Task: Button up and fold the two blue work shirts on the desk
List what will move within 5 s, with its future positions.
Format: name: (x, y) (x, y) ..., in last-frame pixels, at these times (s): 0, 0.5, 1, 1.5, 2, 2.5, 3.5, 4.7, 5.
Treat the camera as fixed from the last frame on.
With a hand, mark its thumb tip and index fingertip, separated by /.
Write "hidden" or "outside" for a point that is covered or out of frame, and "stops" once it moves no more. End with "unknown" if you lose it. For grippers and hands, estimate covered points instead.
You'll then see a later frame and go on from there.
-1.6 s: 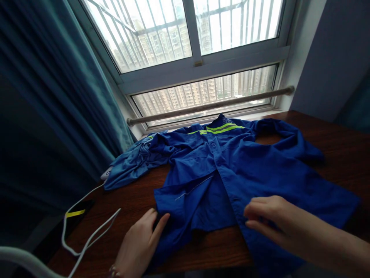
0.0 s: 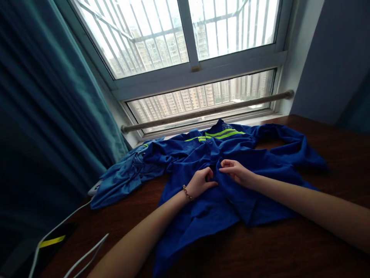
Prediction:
dark blue work shirt with neon stripes: (221, 173) (221, 178) (220, 178) stops
right hand: (221, 171)/(222, 167) (222, 180)/(219, 173) (220, 180)/(218, 175) (221, 186)/(220, 183) (220, 174)/(219, 180) (221, 182)/(220, 180) (219, 186)/(217, 181) (219, 182)/(217, 179) (220, 186)/(217, 180)

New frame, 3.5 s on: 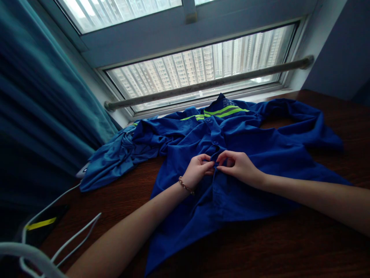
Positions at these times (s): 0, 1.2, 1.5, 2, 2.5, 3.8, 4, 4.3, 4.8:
left hand: (219, 163)/(213, 161) (221, 170)/(217, 159) (219, 172)/(216, 160) (220, 163)/(217, 163) (219, 164)/(212, 163) (218, 162)/(213, 159) (217, 162)/(213, 159) (213, 157)/(215, 160) (220, 165)/(220, 157)
right hand: (219, 168)/(217, 164) (220, 165)/(218, 161) (220, 169)/(217, 163) (224, 167)/(220, 164) (223, 167)/(221, 163) (221, 169)/(222, 169) (221, 168)/(217, 162) (221, 163)/(221, 162) (222, 156)/(222, 156)

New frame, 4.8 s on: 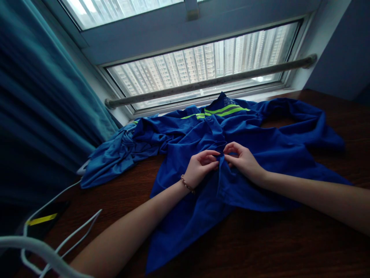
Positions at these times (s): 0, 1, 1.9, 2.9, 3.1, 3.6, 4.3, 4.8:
left hand: (220, 164)/(220, 156) (217, 161)/(212, 146) (216, 161)/(210, 150) (219, 163)/(214, 160) (217, 163)/(212, 160) (216, 164)/(209, 160) (217, 165)/(213, 161) (219, 162)/(214, 156)
right hand: (223, 155)/(223, 154) (223, 155)/(217, 154) (223, 156)/(217, 155) (221, 166)/(222, 164) (221, 165)/(222, 163) (220, 161)/(223, 163) (220, 161)/(224, 165) (223, 152)/(226, 161)

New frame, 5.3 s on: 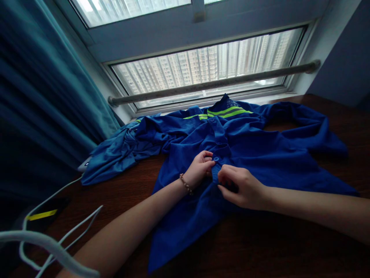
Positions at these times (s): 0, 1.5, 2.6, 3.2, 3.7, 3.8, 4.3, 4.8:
dark blue work shirt with neon stripes: (220, 161) (223, 156) stops
left hand: (219, 162)/(213, 156) (238, 197)/(234, 188) (230, 190)/(228, 186) (225, 165)/(223, 165) (225, 168)/(220, 167) (225, 168)/(221, 168) (230, 183)/(231, 186) (226, 171)/(220, 168)

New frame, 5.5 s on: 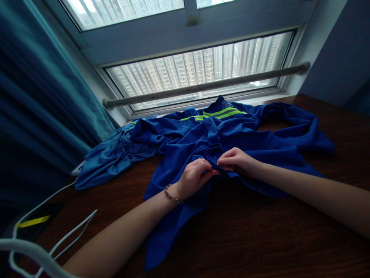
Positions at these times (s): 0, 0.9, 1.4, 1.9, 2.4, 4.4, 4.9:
left hand: (215, 175)/(213, 171) (216, 173)/(216, 164) (215, 179)/(219, 176) (215, 182)/(217, 181) (214, 186)/(215, 181) unknown
right hand: (219, 162)/(218, 167) (216, 170)/(220, 169) (219, 165)/(224, 166) (218, 168)/(223, 167) (217, 163)/(221, 168) unknown

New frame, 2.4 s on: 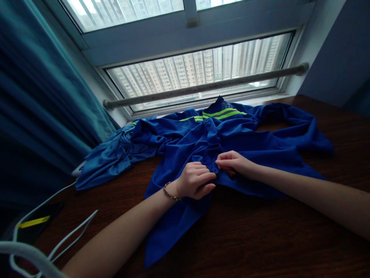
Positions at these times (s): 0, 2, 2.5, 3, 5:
dark blue work shirt with neon stripes: (216, 157) hidden hidden (235, 209) hidden

